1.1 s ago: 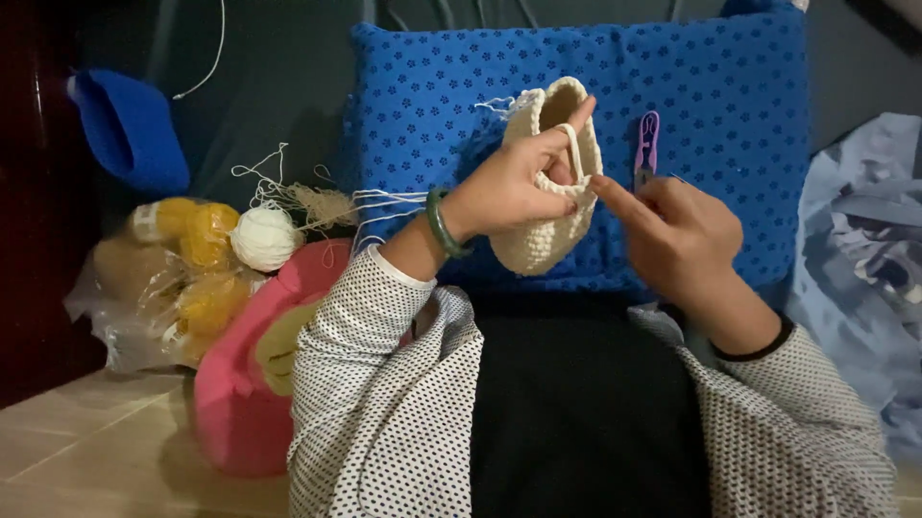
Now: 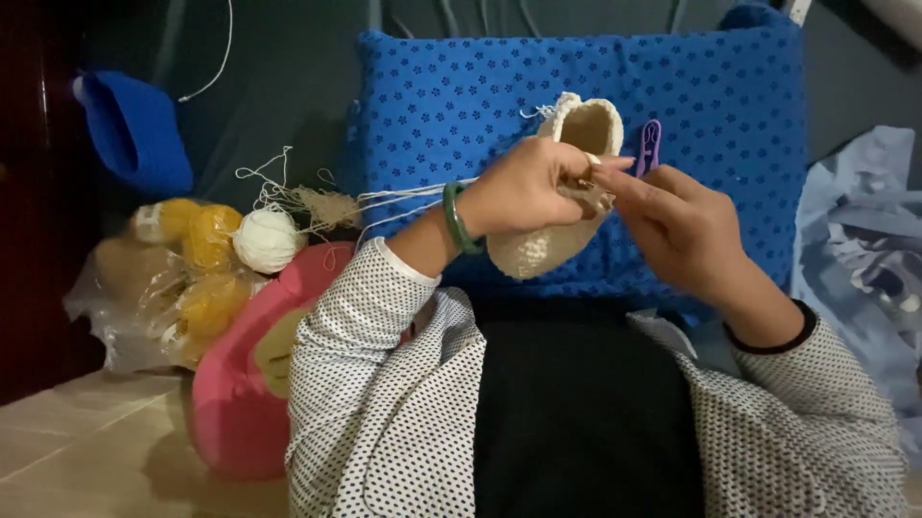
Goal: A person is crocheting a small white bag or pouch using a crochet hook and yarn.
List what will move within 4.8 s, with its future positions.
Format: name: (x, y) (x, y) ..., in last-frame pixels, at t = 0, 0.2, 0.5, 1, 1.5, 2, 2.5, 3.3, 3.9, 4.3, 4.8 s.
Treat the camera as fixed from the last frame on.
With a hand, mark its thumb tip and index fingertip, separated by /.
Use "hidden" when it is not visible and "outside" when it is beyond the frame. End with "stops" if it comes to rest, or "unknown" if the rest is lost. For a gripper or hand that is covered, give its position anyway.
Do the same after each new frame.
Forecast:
white crocheted pouch: (559, 187) (558, 186) (558, 193) (557, 192) (569, 179) (551, 142) (534, 137) (535, 147) (542, 155) (547, 143) (548, 164)
crochet hook: (611, 191) (615, 194) (619, 202) (609, 203) (594, 212) (590, 195) (587, 180) (581, 188) (602, 187) (603, 192) (604, 197)
left hand: (600, 212)/(601, 198) (603, 214)/(608, 200) (597, 213)/(592, 200) (582, 216)/(597, 194) (576, 219)/(588, 208) (577, 189)/(601, 180) (577, 186)/(577, 165) (567, 195)/(568, 190) (555, 196)/(562, 193) (577, 209)/(583, 190) (584, 211)/(575, 197)
right hand: (621, 202)/(598, 178) (622, 202)/(603, 177) (623, 204)/(607, 182) (626, 209)/(606, 193) (646, 213)/(608, 200) (643, 207)/(596, 183) (597, 188)/(588, 188) (635, 202)/(590, 187) (610, 192)/(586, 171) (607, 196)/(596, 180) (610, 202)/(613, 192)

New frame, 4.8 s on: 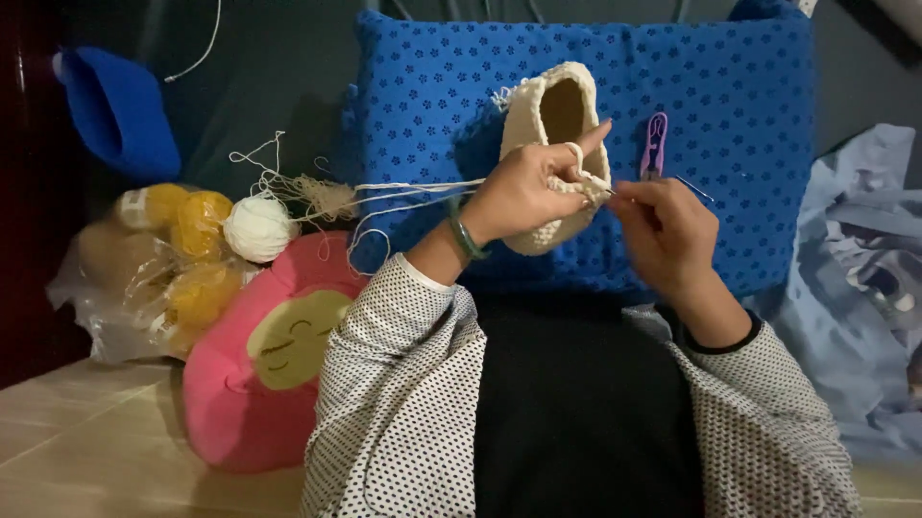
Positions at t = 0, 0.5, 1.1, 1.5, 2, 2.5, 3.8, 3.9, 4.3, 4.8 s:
white crocheted pouch: (552, 155) (549, 160) (551, 161) (555, 163) (555, 167) (555, 172) (553, 178) stops
crochet hook: (608, 190) (617, 193) (619, 217) (616, 217) (617, 212) (614, 209) (606, 208) (607, 206) (610, 207) (613, 211)
left hand: (588, 204)/(579, 190) (584, 207)/(560, 203) (559, 225)/(551, 220) (556, 230)/(542, 220) (556, 234)/(539, 213) (561, 226)/(542, 215) (566, 233)/(542, 220) (571, 232)/(550, 221) (575, 232)/(557, 225) (570, 237)/(555, 230)
right hand: (614, 196)/(617, 185) (631, 200)/(623, 202) (646, 210)/(639, 214) (629, 222)/(640, 232) (636, 205)/(643, 219) (636, 219)/(629, 226) (631, 219)/(615, 216) (625, 215)/(620, 214) (633, 216)/(619, 209) (640, 220)/(620, 216)

